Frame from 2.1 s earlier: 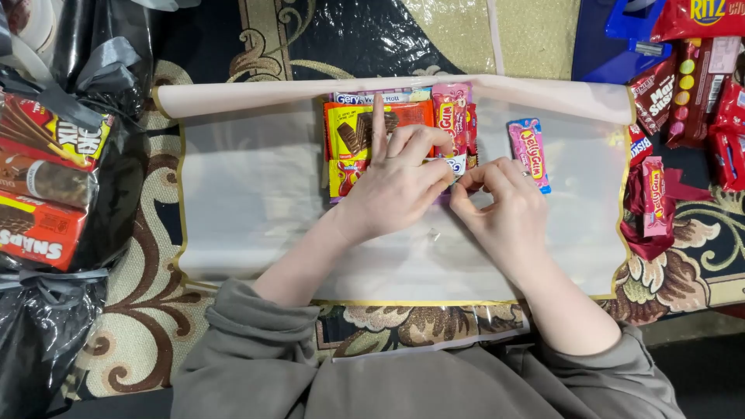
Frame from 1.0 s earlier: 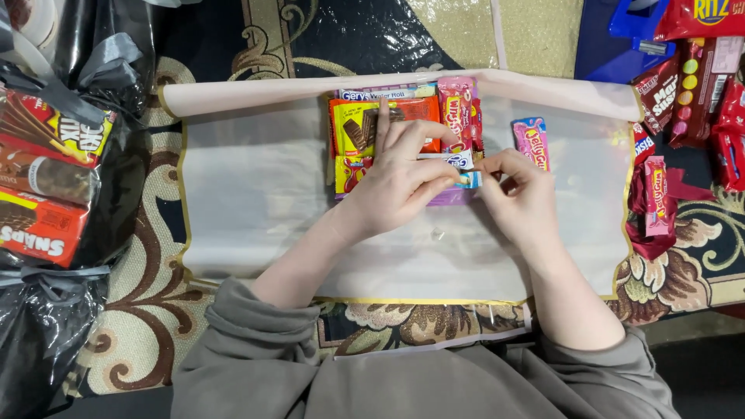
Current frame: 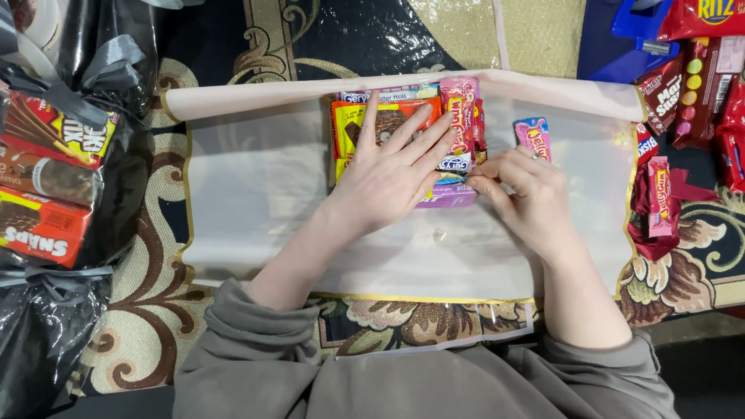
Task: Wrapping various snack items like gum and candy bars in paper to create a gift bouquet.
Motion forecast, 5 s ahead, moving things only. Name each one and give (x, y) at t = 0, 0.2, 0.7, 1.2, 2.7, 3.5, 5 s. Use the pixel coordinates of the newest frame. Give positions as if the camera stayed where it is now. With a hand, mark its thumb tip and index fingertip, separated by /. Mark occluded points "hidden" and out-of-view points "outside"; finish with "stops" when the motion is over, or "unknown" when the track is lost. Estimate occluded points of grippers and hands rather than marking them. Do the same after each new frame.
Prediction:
left hand: (443, 172)/(456, 133) (442, 173)/(458, 132) (446, 180)/(459, 135) (436, 163)/(435, 154) (446, 184)/(451, 160) (442, 176)/(444, 161) (348, 93)/(357, 71)
right hand: (469, 177)/(478, 176) (486, 173)/(489, 169) (504, 161)/(511, 164) (464, 174)/(463, 176) (470, 184)/(477, 174) (474, 179)/(482, 164) (469, 139)/(467, 89)

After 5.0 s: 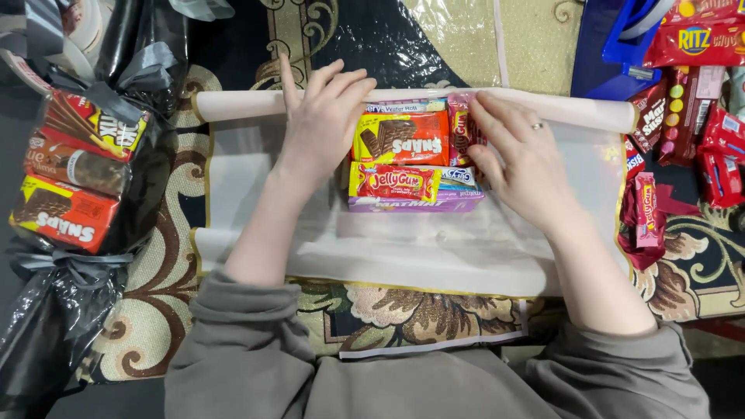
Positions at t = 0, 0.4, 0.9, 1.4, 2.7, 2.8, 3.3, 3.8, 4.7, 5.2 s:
translucent white wrapping paper with gold trim: (412, 203) (414, 202) (414, 203) (411, 207) (414, 210) (414, 210) (414, 210) (411, 217) stops
bundle of snack packs: (416, 154) (417, 155) (415, 157) (412, 163) (415, 174) stops
left hand: (363, 102)/(372, 83) (366, 97)/(367, 100) (371, 106)/(359, 98) (354, 110)/(357, 115) (420, 122)/(415, 127) (418, 121)/(413, 127) (397, 208)/(390, 170) (404, 199)/(409, 169) (425, 244)/(425, 180) (428, 248)/(427, 181)
right hand: (472, 147)/(472, 102) (443, 170)/(461, 102) (488, 110)/(470, 93) (478, 105)/(460, 98) (453, 128)/(452, 113) (453, 123)/(454, 117) (455, 128)/(451, 118) (418, 141)/(408, 121) (480, 233)/(487, 176) (486, 229)/(472, 201)

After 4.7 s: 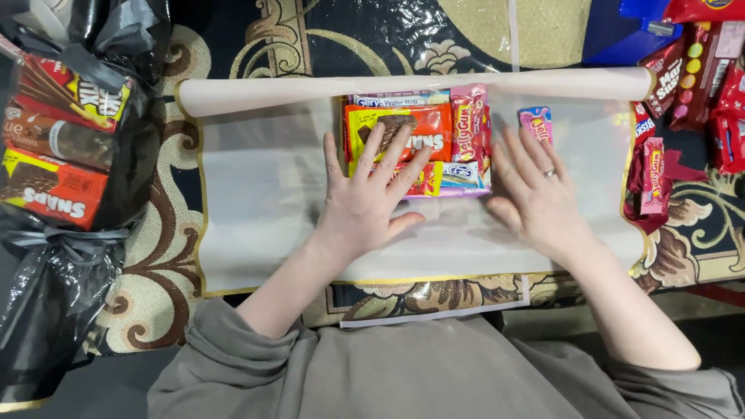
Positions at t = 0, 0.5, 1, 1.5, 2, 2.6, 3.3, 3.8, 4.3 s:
pink and blue Jelly Gum packet: (538, 139) (538, 139) (557, 141) (628, 135) (698, 129) stops
left hand: (428, 216)/(429, 149) (431, 220)/(430, 151) (357, 187)/(348, 138) (343, 190)/(343, 141) (362, 189)/(352, 141) (371, 188)/(352, 142) (356, 184)/(349, 139) (380, 303)/(366, 266) (355, 297)/(352, 277)
right hand: (485, 204)/(494, 144) (490, 200)/(476, 171) (552, 165)/(562, 142) unknown

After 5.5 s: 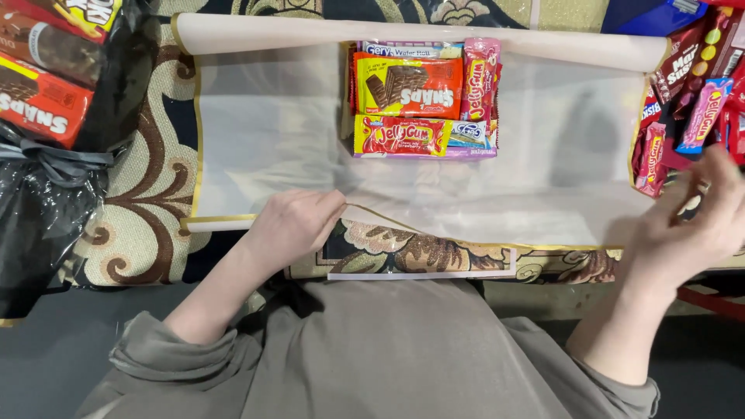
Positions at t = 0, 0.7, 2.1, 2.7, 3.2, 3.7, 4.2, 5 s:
translucent white wrapping paper with gold trim: (419, 135) (420, 124) (421, 110) (425, 116) (426, 113) (423, 111) (419, 109) (429, 109)
left hand: (339, 203)/(327, 214) (366, 194)/(375, 181) (337, 177)/(335, 180) (368, 214)/(361, 168) (373, 213)/(361, 159) (361, 178)/(352, 170) (414, 219)/(430, 185) (327, 150)/(329, 146)
right hand: (693, 201)/(701, 153) (480, 177)/(498, 175) (498, 186)/(501, 180) (485, 157)/(498, 146) (485, 152)/(499, 139) (493, 158)/(506, 157) (499, 148)/(507, 140) (503, 145)/(511, 140)

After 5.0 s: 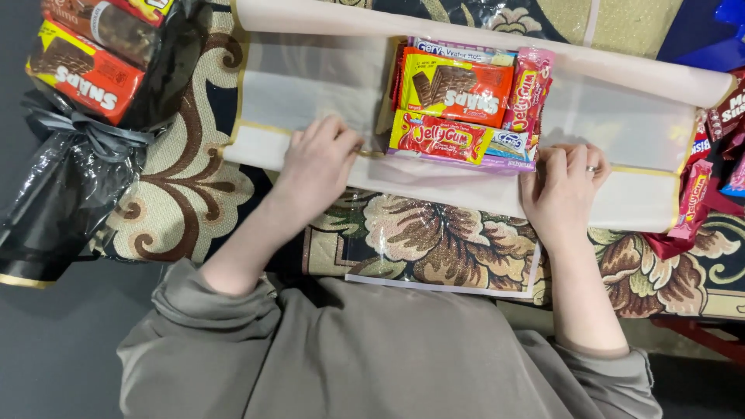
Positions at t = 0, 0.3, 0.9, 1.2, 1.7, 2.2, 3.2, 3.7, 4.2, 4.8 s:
translucent white wrapping paper with gold trim: (462, 122) (460, 121) (462, 113) (467, 117) (465, 114) (457, 115) (462, 118) (467, 118) (469, 106) (472, 97)
left hand: (356, 153)/(358, 149) (374, 160)/(351, 141) (360, 143)/(365, 138) (384, 157)/(381, 144) (381, 139)/(353, 117) (377, 160)/(371, 121) (319, 154)/(285, 104) (298, 159)/(308, 121) (385, 147)/(392, 152) (406, 140)/(417, 140)
right hand: (534, 166)/(543, 163) (531, 163)/(543, 161) (527, 166)/(540, 157) (531, 164)/(546, 156) (558, 168)/(596, 129) (428, 233)/(427, 181) (585, 229)/(622, 185) (462, 215)/(463, 202) (491, 179)/(493, 173) (501, 156)/(500, 157)

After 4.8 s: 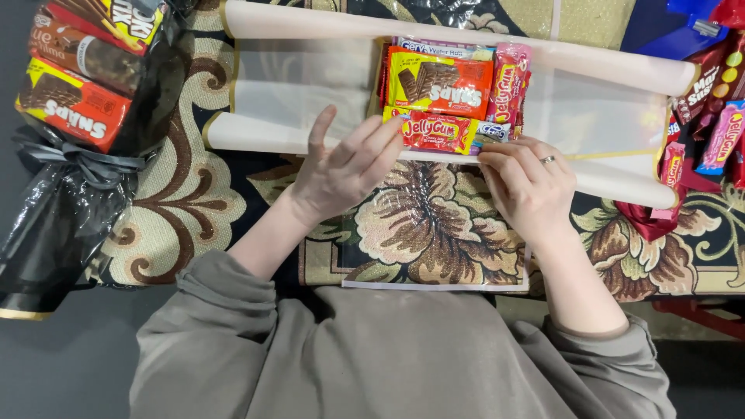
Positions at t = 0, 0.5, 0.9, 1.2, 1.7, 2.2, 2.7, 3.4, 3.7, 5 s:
left hand: (390, 146)/(400, 144) (400, 143)/(406, 143) (379, 139)/(386, 129) (445, 142)/(451, 141) (445, 143)/(448, 143) (443, 143)/(447, 141) (365, 116)/(360, 116) (461, 141)/(460, 140) (464, 140)/(460, 142) (472, 142)/(484, 121)
right hand: (482, 154)/(481, 155) (465, 146)/(461, 142) (464, 146)/(461, 140) (488, 153)/(491, 138) (508, 152)/(516, 142) (458, 152)/(463, 145) (458, 142)/(456, 138) (507, 150)/(510, 145) (506, 150)/(512, 141) (737, 22)/(722, 21)

